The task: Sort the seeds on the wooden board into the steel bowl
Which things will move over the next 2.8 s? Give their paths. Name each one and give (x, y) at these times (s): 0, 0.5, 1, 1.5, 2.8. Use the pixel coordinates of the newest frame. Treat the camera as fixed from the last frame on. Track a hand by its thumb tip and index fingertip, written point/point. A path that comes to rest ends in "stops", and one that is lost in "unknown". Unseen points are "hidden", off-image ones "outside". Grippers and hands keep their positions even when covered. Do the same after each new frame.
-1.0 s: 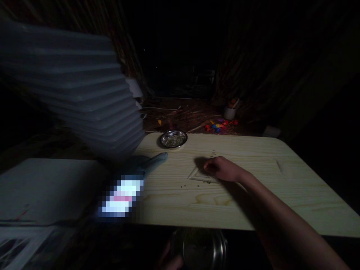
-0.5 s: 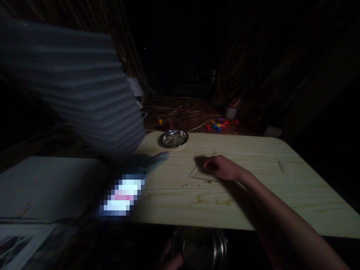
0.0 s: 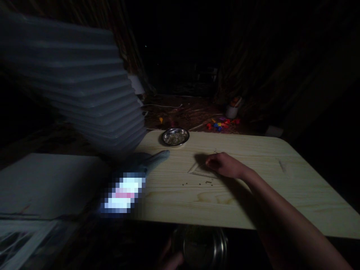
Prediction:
clear plastic triangle scraper: (202, 168) (202, 171) (201, 170) (202, 169) (192, 176)
left hand: (185, 251)/(187, 236) (182, 250)/(184, 235) (182, 250)/(182, 233) (184, 249)/(184, 235) (177, 251)/(177, 230)
right hand: (210, 167)/(206, 169) (209, 169)/(203, 171) (209, 168)/(203, 171) (210, 168)/(205, 170) (197, 173)/(190, 176)

